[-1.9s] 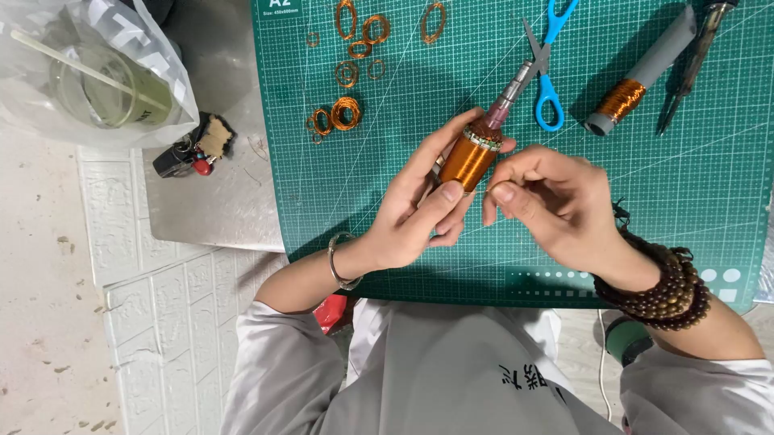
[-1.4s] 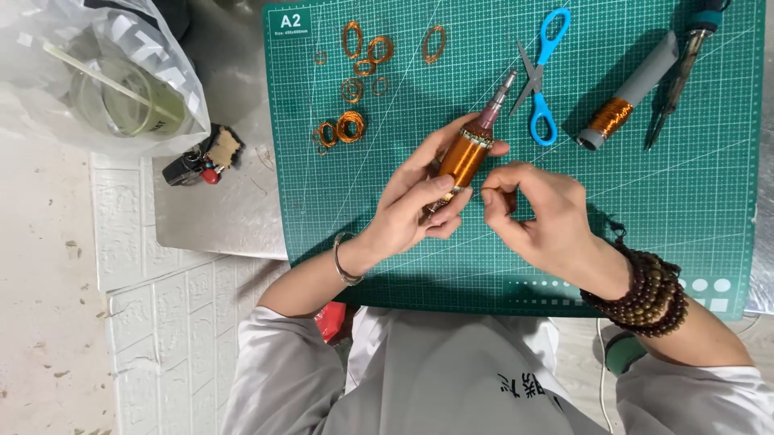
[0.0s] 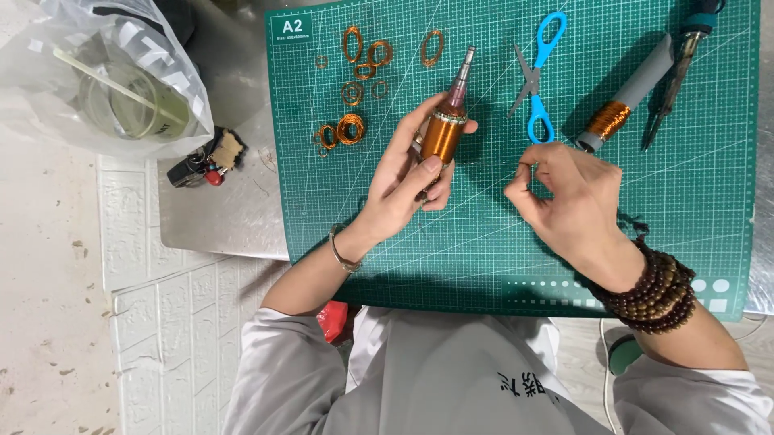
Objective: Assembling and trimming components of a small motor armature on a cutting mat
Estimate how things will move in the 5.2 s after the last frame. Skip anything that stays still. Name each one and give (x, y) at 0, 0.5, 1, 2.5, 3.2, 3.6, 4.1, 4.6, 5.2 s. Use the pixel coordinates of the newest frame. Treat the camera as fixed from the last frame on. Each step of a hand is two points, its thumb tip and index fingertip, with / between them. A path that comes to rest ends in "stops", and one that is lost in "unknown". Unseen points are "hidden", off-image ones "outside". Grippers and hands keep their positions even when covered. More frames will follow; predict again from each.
copper-wound motor armature: (441, 137) (435, 134) (449, 144) (418, 123) (418, 123) (418, 119) (419, 118) (428, 127) (434, 135)
blue-handled scissors: (536, 82) (536, 82) (536, 82) (546, 84) (549, 69) (552, 51) (500, 239) (457, 210) (461, 207)
left hand: (438, 158)/(445, 98) (436, 156)/(428, 89) (449, 169)/(449, 103) (423, 144)/(412, 84) (423, 150)/(414, 83) (422, 147)/(413, 80) (425, 142)/(410, 77) (429, 152)/(418, 85) (434, 160)/(427, 93)
right hand: (520, 162)/(526, 164) (546, 137)/(543, 125) (472, 176)/(464, 172) (547, 128)/(598, 60) (562, 92)/(589, 67) (567, 71)/(567, 57) (526, 304)/(491, 252) (448, 249)/(439, 231) (454, 237)/(453, 238)

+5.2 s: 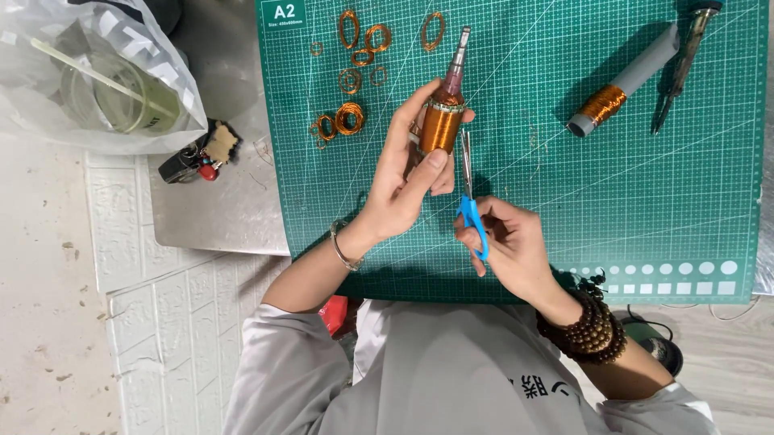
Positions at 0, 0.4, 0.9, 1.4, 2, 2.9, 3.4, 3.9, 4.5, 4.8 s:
blue-handled scissors: (468, 201) (469, 201) (470, 204) (492, 191) (575, 16) (534, 12) stops
left hand: (440, 153)/(432, 83) (442, 155)/(434, 85) (444, 158)/(438, 89) (443, 157)/(437, 85) (439, 151)/(439, 88) (449, 154)/(436, 90) (462, 156)/(440, 83) (441, 147)/(456, 85) (449, 151)/(447, 87) (455, 151)/(438, 91)
right hand: (461, 231)/(459, 231) (459, 232)/(460, 229) (462, 231)/(463, 230) (480, 217)/(483, 226) (583, 47)/(621, 64) (469, 150)/(463, 150) (480, 151)/(474, 162) (487, 151)/(478, 159) (495, 146)/(491, 153) (498, 138)/(493, 148)

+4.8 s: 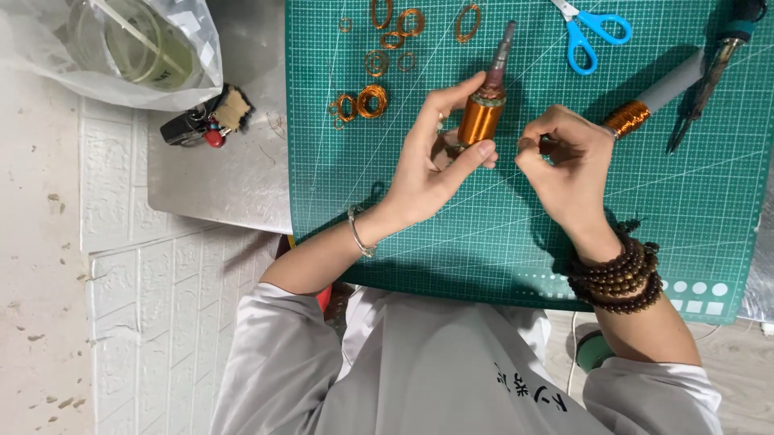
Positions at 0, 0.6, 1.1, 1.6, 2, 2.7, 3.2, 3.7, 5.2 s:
copper-wound motor armature: (481, 118) (519, 167) (513, 190) (497, 165) (498, 169) (499, 173) (499, 156) (490, 134) (487, 118)
left hand: (489, 146)/(480, 83) (502, 169)/(515, 157) (489, 186)/(504, 171) (494, 198)/(506, 147) (490, 203)/(521, 173) (489, 202)/(521, 184) (506, 178)/(507, 132) (494, 160)/(490, 111) (473, 138)/(496, 87)
right hand: (526, 140)/(522, 148) (525, 185)/(540, 149) (519, 217)/(543, 177) (508, 197)/(533, 159) (527, 184)/(525, 165) (523, 180)/(529, 166) (617, 124)/(599, 107) (506, 155)/(506, 147) (529, 137)/(520, 146)

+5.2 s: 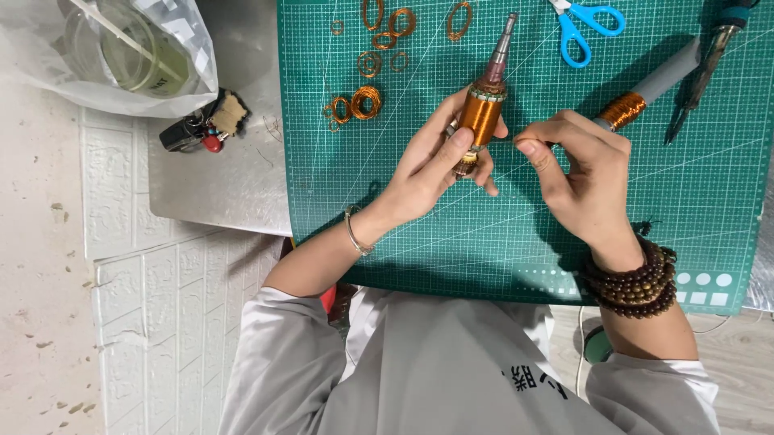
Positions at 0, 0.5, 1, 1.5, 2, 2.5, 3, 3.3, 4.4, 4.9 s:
copper-wound motor armature: (481, 115) (483, 116) (482, 112) (483, 116) (492, 128) (502, 169) (499, 173) (499, 173) (500, 136) (493, 132)
left hand: (468, 135)/(490, 83) (468, 136)/(496, 101) (459, 126)/(494, 89) (472, 143)/(505, 101) (485, 154)/(494, 89) (495, 178)/(497, 154) (477, 184)/(491, 157) (490, 184)/(494, 189) (480, 161)/(489, 105) (466, 141)/(489, 99)
right hand: (524, 133)/(516, 142) (547, 144)/(540, 148) (531, 140)/(519, 152) (519, 137)/(509, 149) (527, 140)/(514, 145) (537, 141)/(523, 146) (533, 149)/(519, 153) (534, 152)/(519, 156) (524, 160)/(515, 163) (509, 163)/(502, 154)

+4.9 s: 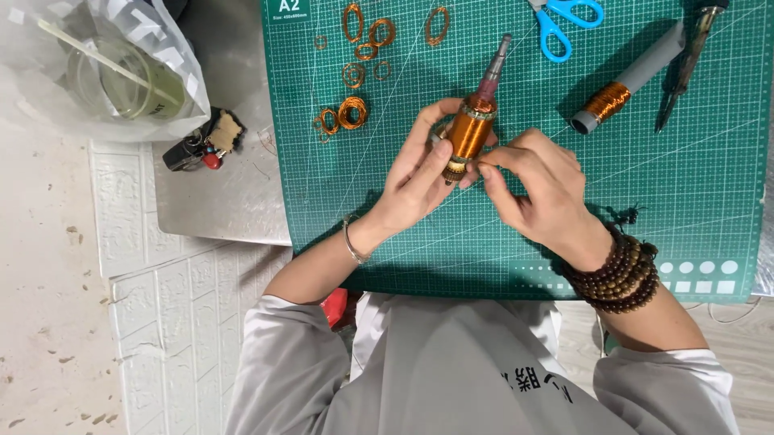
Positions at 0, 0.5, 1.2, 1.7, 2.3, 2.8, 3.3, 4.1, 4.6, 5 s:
copper-wound motor armature: (470, 133) (472, 134) (444, 117) (449, 131) (452, 134) (457, 143) (447, 141) (449, 141) (453, 137) (462, 140)
left hand: (444, 144)/(464, 101) (450, 149)/(468, 103) (437, 144)/(432, 83) (452, 155)/(435, 93) (451, 160)/(434, 98) (458, 167)/(440, 104) (448, 163)/(428, 103) (451, 163)/(428, 104) (453, 163)/(436, 101) (461, 162)/(448, 101)
right hand: (488, 162)/(480, 154) (479, 170)/(464, 168) (485, 155)/(486, 144) (485, 143)/(469, 148) (480, 165)/(473, 162) (484, 167)/(478, 174) (470, 171)/(475, 155) (483, 161)/(482, 155) (485, 157)/(481, 154) (489, 155)/(488, 152)

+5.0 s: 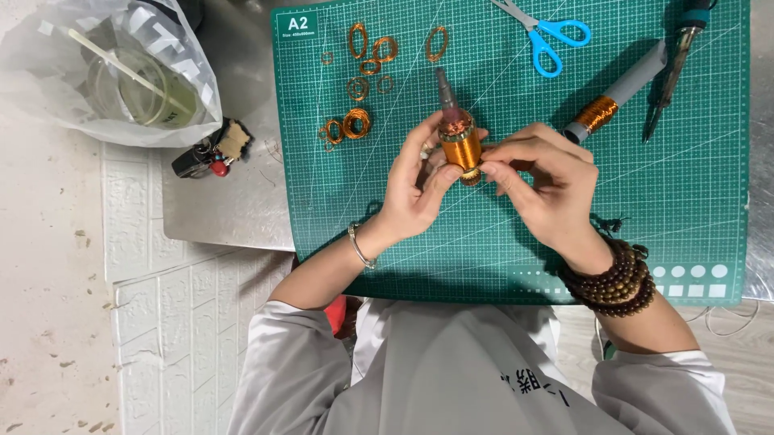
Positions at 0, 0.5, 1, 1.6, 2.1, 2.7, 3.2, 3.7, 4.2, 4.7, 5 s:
copper-wound motor armature: (461, 145) (460, 139) (453, 145) (453, 143) (372, 73) outside (464, 75) (498, 121) (500, 118) (510, 111) (514, 103)
left hand: (460, 167)/(448, 110) (461, 165)/(445, 107) (460, 164)/(435, 114) (458, 162)/(431, 110) (373, 100)/(373, 53) outside (454, 100)/(475, 57) (487, 138)/(508, 99) (481, 134)/(495, 108) (492, 113)/(499, 93) (499, 98)/(505, 79)
right hand: (486, 159)/(486, 156) (486, 164)/(489, 152) (476, 158)/(479, 147) (471, 161)/(477, 151) (392, 303)/(381, 284) (344, 300)/(328, 294) (593, 291)/(554, 268) (558, 321)/(554, 245) (502, 133)/(492, 108) (509, 133)/(497, 102) (503, 114)/(496, 81)

